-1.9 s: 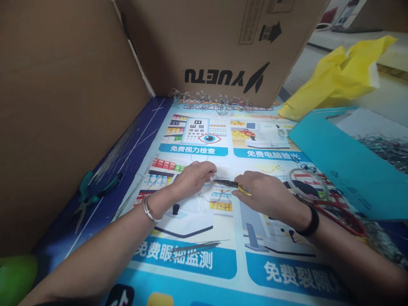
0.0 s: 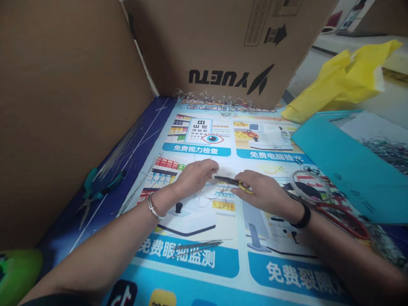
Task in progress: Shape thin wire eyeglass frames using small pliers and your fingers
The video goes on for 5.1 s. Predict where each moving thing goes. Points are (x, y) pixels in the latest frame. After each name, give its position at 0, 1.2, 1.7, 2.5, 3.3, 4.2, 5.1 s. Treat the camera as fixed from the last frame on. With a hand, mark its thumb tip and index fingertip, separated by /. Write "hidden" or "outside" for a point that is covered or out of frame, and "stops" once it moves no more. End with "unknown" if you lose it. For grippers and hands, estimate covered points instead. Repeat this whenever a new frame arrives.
yellow-handled pliers: (238, 183) (237, 187) (239, 183) (239, 186) (238, 189) (238, 191) (239, 184)
looped thin wire frame: (211, 186) (210, 188) (208, 185) (206, 191) (205, 195) (203, 188) (203, 189)
left hand: (209, 171)/(215, 173) (216, 173)/(218, 177) (214, 171)/(216, 175) (216, 174)/(218, 179) (218, 177)/(218, 183) (218, 180)/(218, 186) (215, 171)/(217, 176)
right hand: (235, 188)/(236, 185) (234, 192)/(235, 187) (236, 190)/(236, 185) (237, 193)/(234, 186) (235, 196)/(230, 190) (235, 195)/(232, 191) (236, 192)/(234, 185)

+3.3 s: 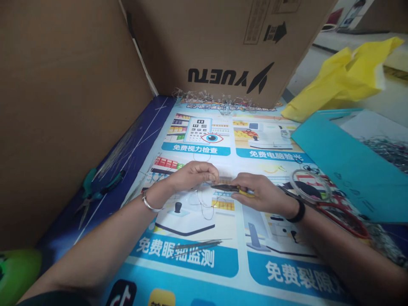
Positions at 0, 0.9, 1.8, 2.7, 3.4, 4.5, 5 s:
yellow-handled pliers: (237, 189) (237, 190) (239, 184) (237, 186) (237, 186) (239, 176) (237, 179)
looped thin wire frame: (204, 195) (202, 188) (202, 188) (202, 190) (202, 190) (203, 183) (205, 183)
left hand: (217, 177)/(218, 183) (217, 180)/(217, 185) (214, 171)/(216, 176) (216, 174)/(216, 178) (215, 174)/(216, 179) (213, 167)/(213, 171) (211, 162)/(215, 166)
right hand: (234, 196)/(230, 189) (234, 195)/(232, 190) (235, 191)/(234, 185) (235, 190)/(235, 187) (235, 189)/(235, 187) (235, 182)/(238, 179) (232, 185)/(236, 178)

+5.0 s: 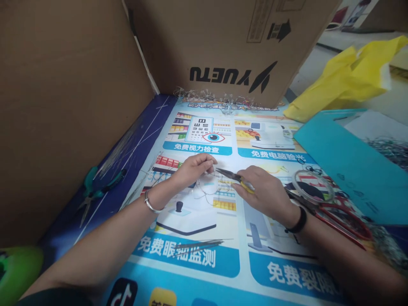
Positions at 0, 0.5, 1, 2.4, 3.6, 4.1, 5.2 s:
yellow-handled pliers: (239, 178) (232, 186) (232, 187) (240, 176) (245, 169) stops
looped thin wire frame: (207, 183) (212, 185) (213, 188) (223, 184) (219, 189) stops
left hand: (214, 162)/(217, 165) (219, 165)/(221, 167) (221, 169)/(224, 170) (222, 199)/(224, 173) (207, 203)/(215, 180) (203, 200)/(214, 177) (206, 193)/(209, 182)
right hand: (234, 184)/(238, 178) (228, 192)/(235, 186) (228, 191)/(233, 186) (237, 180)/(236, 170) (232, 194)/(223, 179) (238, 190)/(224, 178) (229, 199)/(233, 195)

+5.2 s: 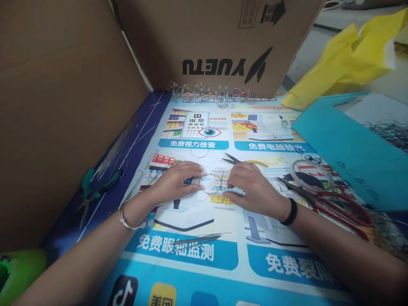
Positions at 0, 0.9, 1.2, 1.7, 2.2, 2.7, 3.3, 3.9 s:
left hand: (202, 189)/(205, 177) (198, 178)/(203, 169) (202, 190)/(205, 170) (201, 199)/(207, 171) (200, 198)/(207, 169) (200, 199)/(205, 170) (193, 170)/(194, 164) (204, 201)/(206, 199)
right hand: (226, 193)/(230, 189) (225, 194)/(220, 177) (223, 196)/(219, 177) (222, 197)/(220, 176) (222, 197)/(220, 176) (222, 197)/(221, 177) (241, 174)/(239, 161) (243, 173)/(246, 165)

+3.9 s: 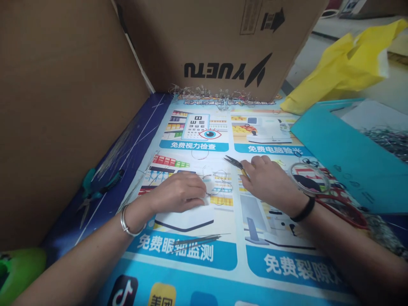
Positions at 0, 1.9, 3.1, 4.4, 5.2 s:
bundle of short straight wires: (198, 240) (198, 240) (214, 224) (206, 196) (204, 200)
left hand: (205, 203)/(206, 200) (156, 183)/(156, 183) (202, 237)/(204, 238) (204, 211)/(208, 215) (205, 212)/(207, 216)
right hand: (242, 175)/(245, 168) (245, 170)/(250, 164) (244, 169)/(249, 164) (242, 170)/(248, 162) (267, 171)/(272, 162)

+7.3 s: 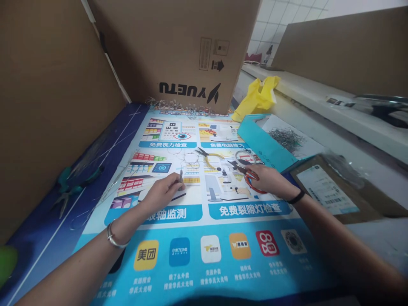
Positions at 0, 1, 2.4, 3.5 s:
bundle of short straight wires: (182, 176) (245, 161) (260, 159) (184, 185)
red-handled scissors: (249, 173) (275, 171) (287, 163) (251, 191)
left hand: (180, 183)/(183, 187) (236, 166)/(238, 169) (244, 160)/(246, 164) (170, 191)/(175, 190)
right hand: (252, 178)/(245, 169) (260, 172)/(255, 165) (272, 161)/(270, 162) (223, 164)/(219, 158)

